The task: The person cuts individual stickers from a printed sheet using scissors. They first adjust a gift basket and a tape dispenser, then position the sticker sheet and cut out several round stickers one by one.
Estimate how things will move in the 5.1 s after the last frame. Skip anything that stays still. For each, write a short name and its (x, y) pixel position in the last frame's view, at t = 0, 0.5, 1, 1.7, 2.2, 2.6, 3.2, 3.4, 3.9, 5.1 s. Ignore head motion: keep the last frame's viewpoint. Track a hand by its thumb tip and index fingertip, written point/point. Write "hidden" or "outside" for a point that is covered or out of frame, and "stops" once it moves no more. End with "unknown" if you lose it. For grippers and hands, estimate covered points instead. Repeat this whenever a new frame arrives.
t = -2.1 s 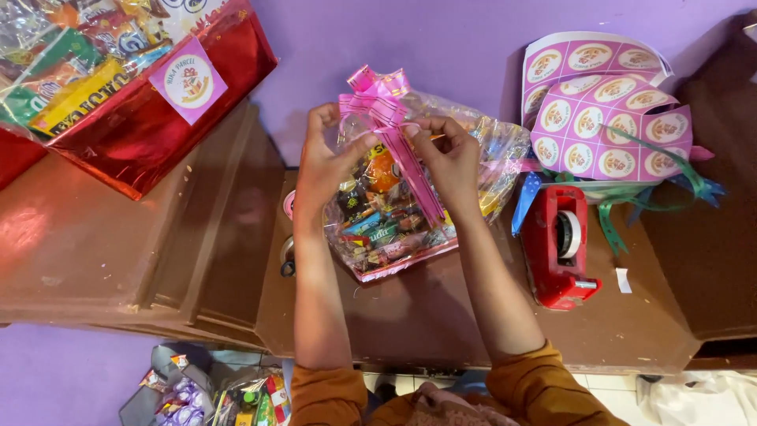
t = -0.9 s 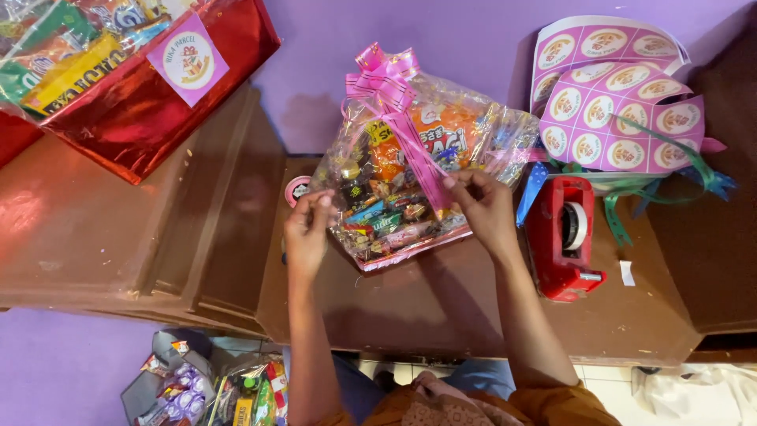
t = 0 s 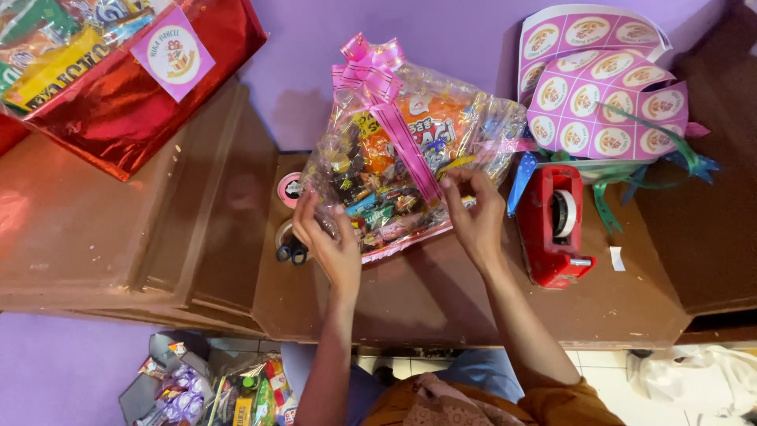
left hand: (338, 207)/(316, 192) (339, 144)/(335, 141) (349, 100)/(311, 82) (321, 116)/(307, 105) (323, 183)/(322, 175) (348, 230)/(308, 217) (299, 194)/(299, 192) (310, 202)/(289, 197) (386, 223)/(368, 199) (390, 252)/(378, 232)
right hand: (444, 180)/(447, 170) (404, 101)/(408, 94) (407, 97)/(412, 82) (406, 116)/(433, 81) (426, 172)/(431, 163) (459, 226)/(461, 220) (476, 223)/(477, 220) (469, 213)/(470, 209) (481, 142)/(485, 112) (481, 180)/(482, 183)

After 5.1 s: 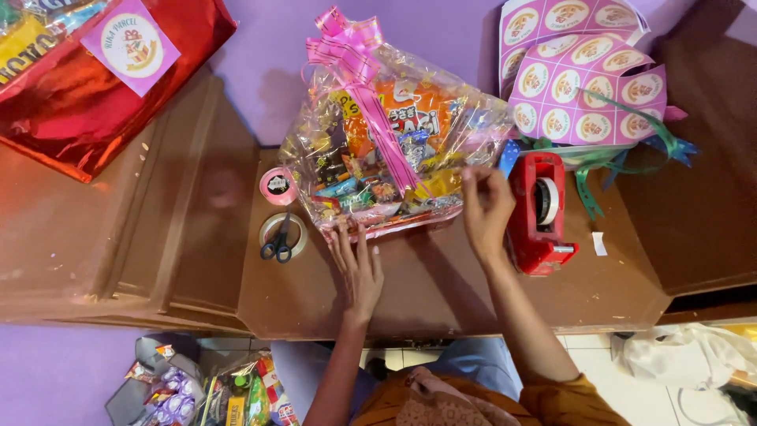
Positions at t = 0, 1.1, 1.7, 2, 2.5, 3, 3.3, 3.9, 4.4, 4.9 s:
left hand: (375, 246)/(363, 226) (369, 245)/(362, 224) (367, 228)/(359, 209) (365, 238)/(359, 219) (366, 244)/(361, 225) (416, 256)/(419, 239) (468, 277)/(465, 252) (512, 295)/(515, 270) (523, 297)/(522, 261) (522, 298)/(520, 262)
right hand: (463, 170)/(465, 173) (423, 206)/(424, 199) (427, 211)/(428, 206) (406, 217)/(408, 212) (406, 220)/(408, 216) (478, 257)/(483, 254) (504, 272)/(511, 271) (521, 260)/(564, 259) (517, 257)/(557, 262) (518, 256)/(557, 264)

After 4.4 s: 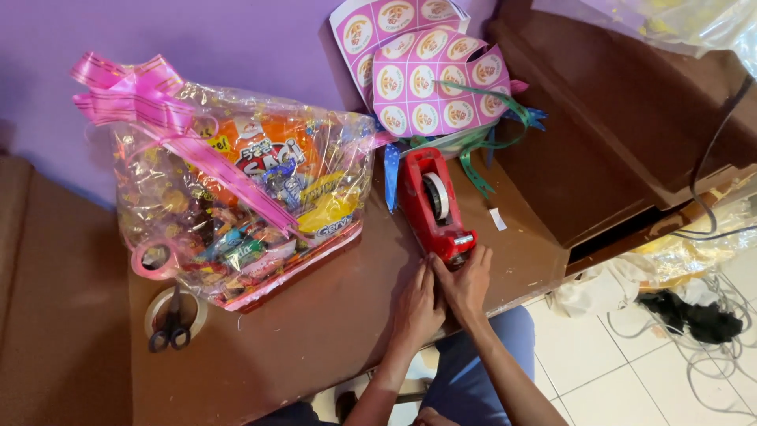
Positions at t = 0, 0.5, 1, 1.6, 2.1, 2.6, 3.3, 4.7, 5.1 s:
red tape dispenser: (434, 205) (433, 205) (446, 209) (466, 202) stops
partly cut pink sticker sheet: (438, 83) (438, 83) (438, 83) (438, 83) (438, 83) (438, 83) (439, 80) (422, 92) (412, 122)
left hand: (445, 296)/(434, 261) (444, 299)/(432, 263) (449, 302)/(444, 268) (451, 297)/(442, 265) (447, 293)/(440, 270) (447, 189)/(435, 164) (409, 137)/(385, 117) (405, 131)/(375, 108) (412, 155)/(394, 132)
right hand: (429, 258)/(466, 251) (430, 257)/(466, 252) (443, 259)/(479, 258) (461, 251)/(500, 241) (456, 288)/(479, 265) (475, 184)/(480, 159) (485, 121)/(494, 108) (447, 142)/(448, 143) (439, 172)/(435, 171)

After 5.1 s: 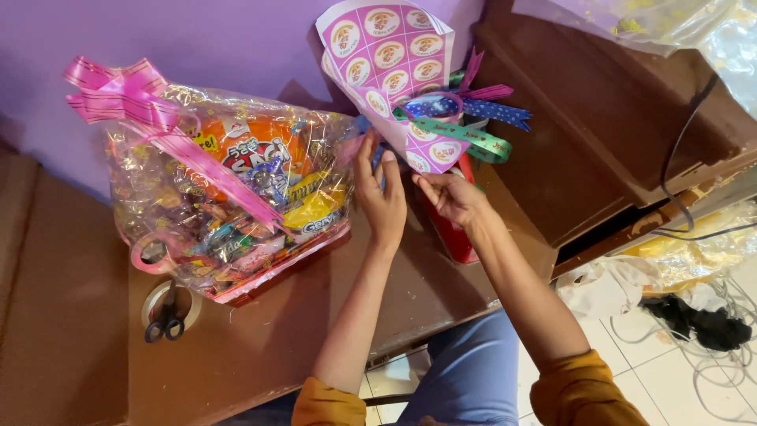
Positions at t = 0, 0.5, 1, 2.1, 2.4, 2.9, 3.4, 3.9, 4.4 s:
partly cut pink sticker sheet: (396, 124) (410, 168) (381, 252) (311, 310) (302, 316) (297, 309) (302, 291) (299, 295) (297, 300)
left hand: (389, 155)/(371, 133) (370, 191)/(359, 169) (333, 226)/(354, 219) (255, 322)/(259, 309) (249, 322)/(245, 313) (252, 312)/(236, 299) (248, 291)/(238, 282) (272, 304)/(231, 292) (326, 303)/(312, 280)
right hand: (424, 173)/(421, 172) (413, 219)/(405, 217) (407, 262)/(406, 259) (390, 287)/(400, 268) (358, 286)/(352, 261) (329, 258)/(333, 232) (336, 264)/(336, 236) (342, 294)/(337, 271) (346, 308)/(337, 291)

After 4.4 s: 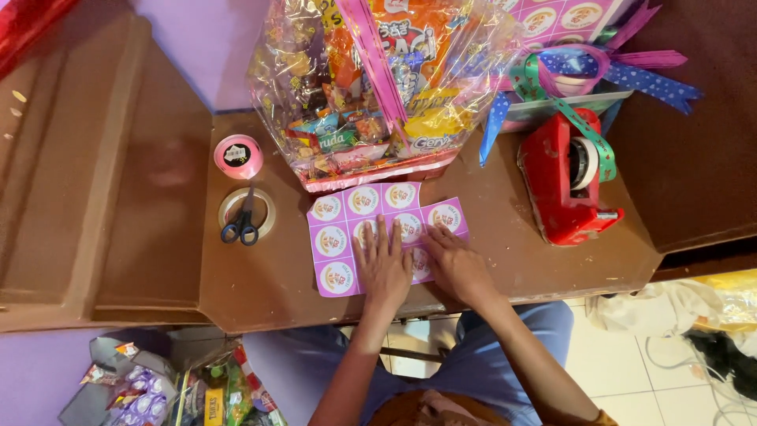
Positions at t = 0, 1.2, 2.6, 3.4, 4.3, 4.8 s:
partly cut pink sticker sheet: (382, 238) (365, 252) (364, 252) (367, 249) stops
small black-handled scissors: (241, 222) (241, 222) (241, 222) (241, 222) (241, 222) (247, 201)
left hand: (409, 248)/(397, 222) (409, 252)/(387, 224) (414, 256)/(390, 226) (410, 269)/(395, 238) (269, 257)/(253, 229) (246, 231)/(231, 203)
right hand: (427, 258)/(419, 239) (448, 254)/(446, 238) (447, 286)/(432, 255) (434, 281)/(418, 246) (267, 247)/(254, 231) (247, 228)/(239, 202)

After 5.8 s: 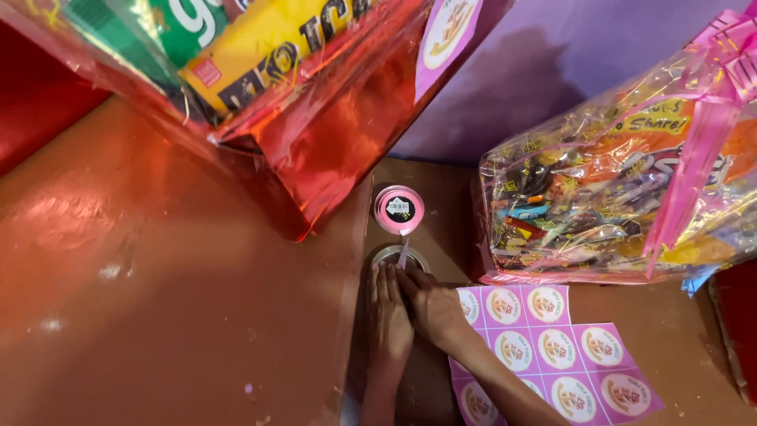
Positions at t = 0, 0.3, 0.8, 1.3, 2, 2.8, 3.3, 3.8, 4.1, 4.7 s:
small black-handled scissors: (401, 263) (400, 262) (443, 303) (528, 351) (585, 382) (604, 395) (600, 393) (603, 397) stops
left hand: (394, 294)/(389, 267) (395, 294)/(389, 266) (453, 320)/(439, 285) (530, 376)/(522, 338) (599, 409)/(585, 369) (611, 421)/(613, 393) (598, 418)/(605, 389) stops
right hand: (403, 295)/(395, 268) (407, 307)/(397, 268) (460, 332)/(443, 293) (544, 373)/(537, 342) (599, 415)/(579, 380) (609, 416)/(594, 388) (606, 420)/(593, 391) (609, 421)/(596, 395) (612, 424)/(600, 400) outside/(601, 401)

